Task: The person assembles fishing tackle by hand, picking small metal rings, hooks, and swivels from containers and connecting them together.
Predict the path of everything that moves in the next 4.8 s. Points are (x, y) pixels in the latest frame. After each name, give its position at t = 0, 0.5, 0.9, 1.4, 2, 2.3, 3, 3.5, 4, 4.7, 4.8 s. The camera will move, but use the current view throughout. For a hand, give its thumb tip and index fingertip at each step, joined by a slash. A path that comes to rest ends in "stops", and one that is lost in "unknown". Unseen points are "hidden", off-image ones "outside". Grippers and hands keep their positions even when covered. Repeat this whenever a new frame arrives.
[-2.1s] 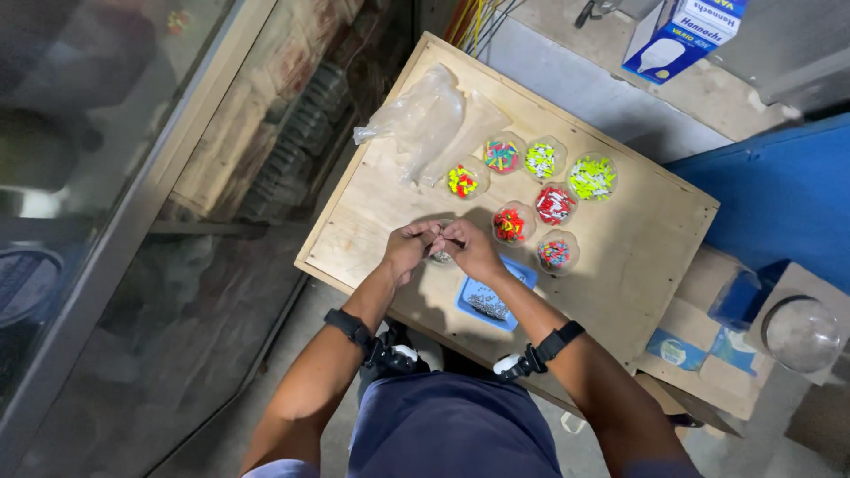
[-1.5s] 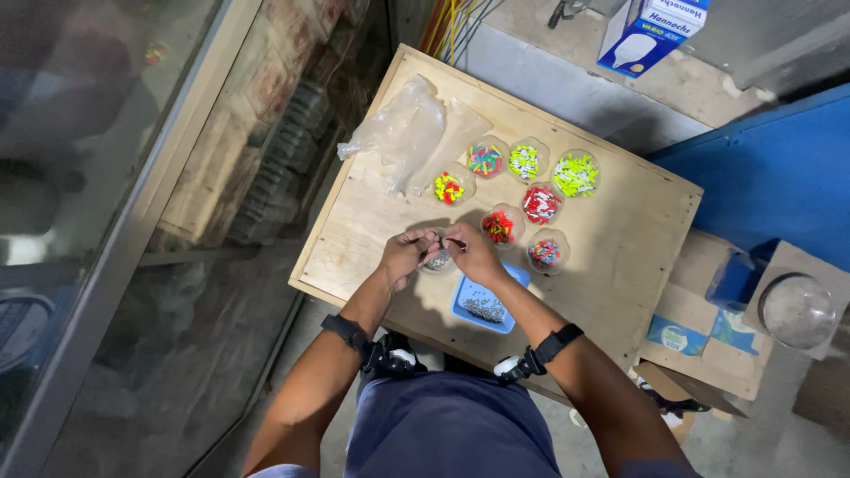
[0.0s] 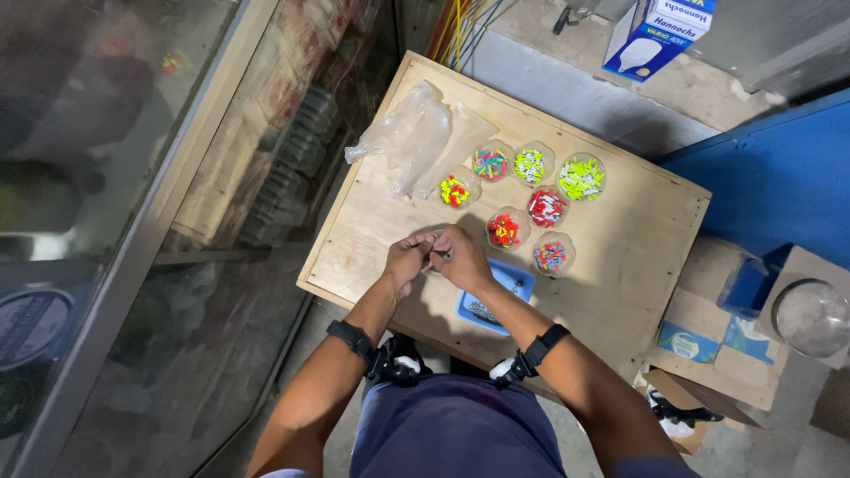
left hand: (430, 239)/(439, 236) (431, 241)/(440, 240) (434, 244)/(440, 244) (436, 243)/(441, 243) (435, 243)/(441, 241) (436, 247)/(443, 246) (436, 242)/(438, 248) (433, 237)/(437, 251) (461, 258)/(456, 277) (447, 316)/(450, 305) (449, 313)/(452, 303)
right hand: (433, 255)/(442, 243) (442, 248)/(444, 236) (443, 248)/(438, 241) (453, 247)/(451, 239) (440, 254)/(443, 243) (445, 251)/(445, 248) (463, 250)/(462, 244) (499, 278)/(498, 273) (501, 305)/(492, 293) (505, 326)/(487, 319) (505, 318)/(485, 307)

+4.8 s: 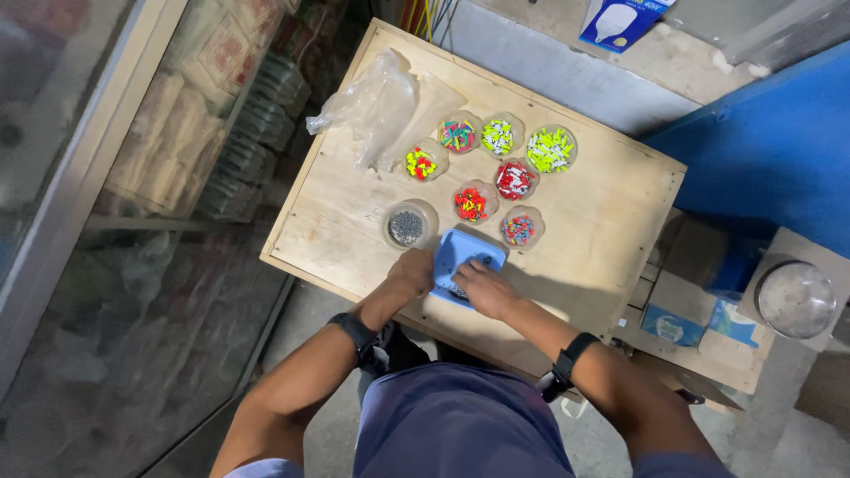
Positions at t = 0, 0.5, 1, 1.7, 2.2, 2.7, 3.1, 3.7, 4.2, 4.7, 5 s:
handful of small metal swivels: hidden hidden hidden hidden hidden (467, 288) (454, 274) (432, 251) (395, 233) (381, 223) (382, 222)
left hand: (418, 287)/(422, 277) (421, 287)/(423, 278) (423, 283)/(425, 278) (421, 281)/(423, 271) (433, 274)/(426, 270) (441, 255)/(429, 264) (453, 235)/(473, 257) (438, 225)/(453, 233) (400, 214)/(415, 220) (378, 200)/(402, 215) (377, 201)/(405, 212)
right hand: (474, 291)/(454, 280) (473, 296)/(449, 284) (489, 281)/(471, 261) (477, 299)/(455, 287) (473, 297)/(463, 293) (466, 285)/(462, 280) (458, 268)/(453, 263) (437, 253)/(430, 243) (392, 240)/(395, 230) (418, 222)/(418, 215) (427, 215)/(422, 206)

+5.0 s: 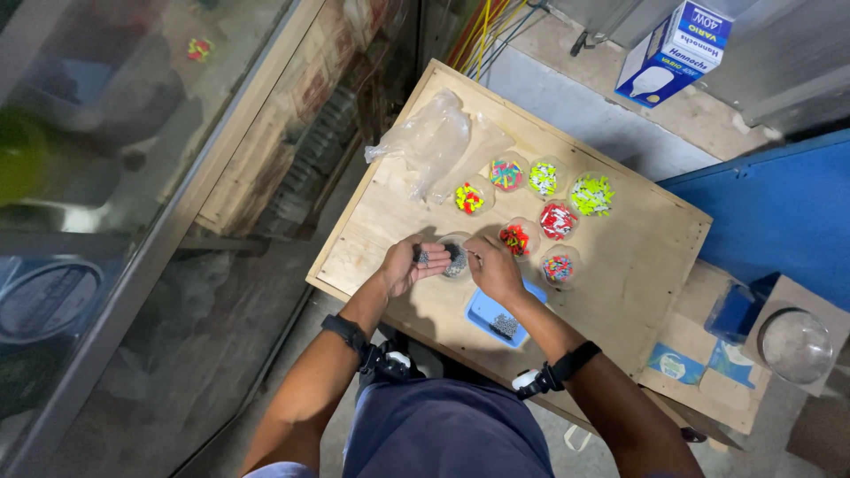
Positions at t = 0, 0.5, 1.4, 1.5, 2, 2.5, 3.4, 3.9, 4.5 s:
right hand: (470, 255)/(466, 246) (436, 265)/(435, 255) (444, 267)/(435, 252) (439, 269)/(435, 253) (443, 262)/(437, 253) (469, 259)/(466, 244) (437, 264)/(436, 257) (470, 257)/(466, 249) (440, 262)/(435, 250)

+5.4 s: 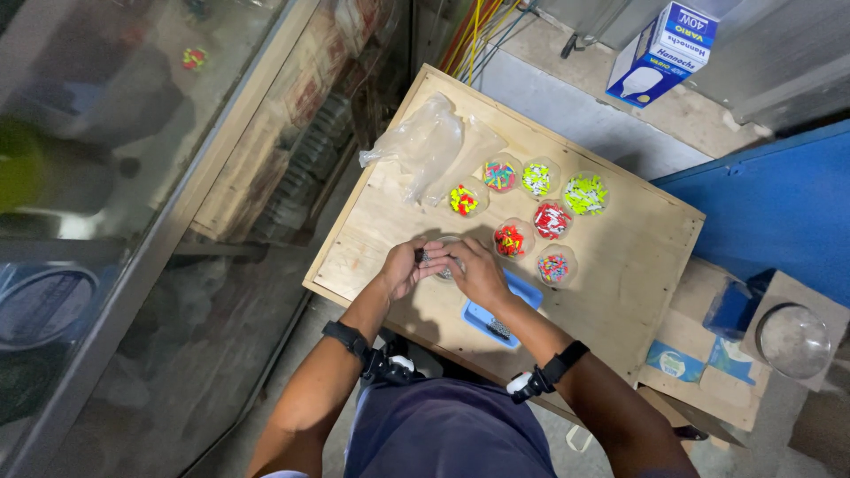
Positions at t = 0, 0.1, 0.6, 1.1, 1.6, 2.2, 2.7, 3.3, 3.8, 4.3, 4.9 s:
left hand: (422, 238)/(442, 245) (424, 238)/(442, 244) (428, 241)/(443, 248) (433, 246)/(449, 251) (431, 242)/(447, 249) (416, 230)/(435, 248) (412, 226)/(437, 246) (416, 227)/(446, 244) (410, 227)/(439, 246) (408, 226)/(438, 244) (423, 231)/(449, 249)
right hand: (449, 261)/(446, 251) (438, 267)/(435, 258) (437, 268)/(435, 257) (437, 271)/(429, 253) (435, 268)/(436, 262) (460, 259)/(455, 252) (459, 258)/(451, 250) (435, 262)/(428, 253) (446, 262)/(442, 254) (461, 260)/(455, 251) (434, 267)/(429, 255)

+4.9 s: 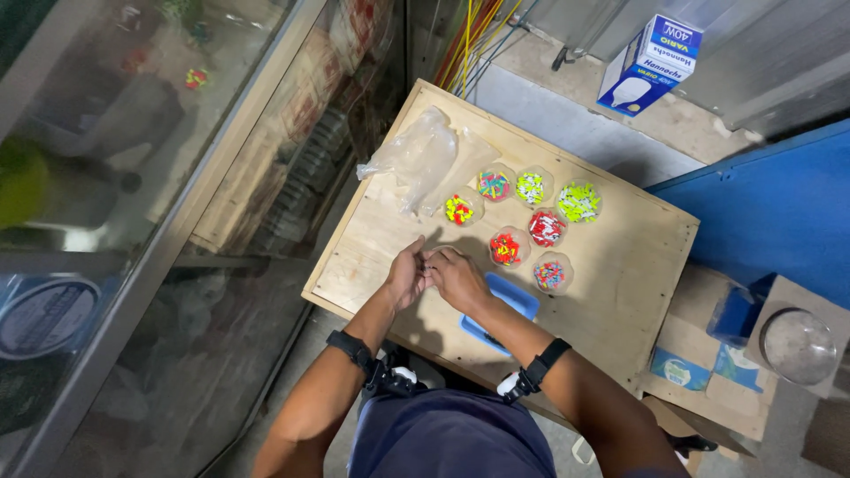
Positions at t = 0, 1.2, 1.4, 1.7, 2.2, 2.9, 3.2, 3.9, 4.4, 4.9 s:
left hand: (421, 236)/(447, 254) (409, 232)/(433, 247) (410, 232)/(434, 248) (409, 231)/(436, 248) (419, 233)/(447, 246) (428, 239)/(447, 252) (429, 238)/(446, 253) (416, 231)/(435, 247) (412, 228)/(437, 244) (413, 220)/(445, 242)
right hand: (432, 272)/(426, 260) (453, 265)/(449, 259) (453, 265)/(449, 258) (448, 266)/(448, 259) (431, 266)/(430, 259) (434, 272)/(431, 254) (431, 274)/(436, 270) (453, 263)/(450, 258) (454, 265)/(449, 257) (426, 264)/(423, 251)

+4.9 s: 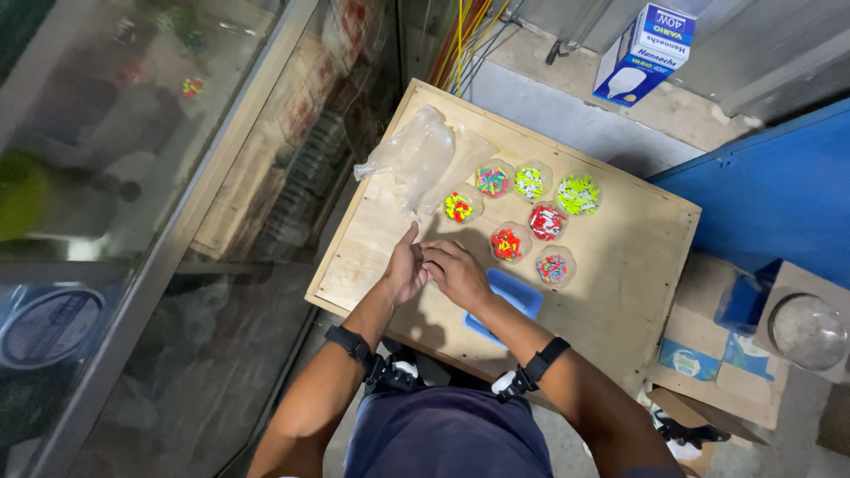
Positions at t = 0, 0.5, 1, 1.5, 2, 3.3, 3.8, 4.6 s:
left hand: (412, 223)/(446, 243) (414, 223)/(451, 254) (428, 246)/(445, 250) (429, 259)/(441, 251) (449, 254)/(464, 255) (519, 370)/(519, 330) (512, 367)/(512, 340) (523, 347)/(511, 340)
right hand: (427, 266)/(423, 254) (429, 267)/(428, 263) (456, 263)/(454, 257) (456, 264)/(451, 254) (472, 244)/(468, 252) (530, 305)/(526, 301) stops

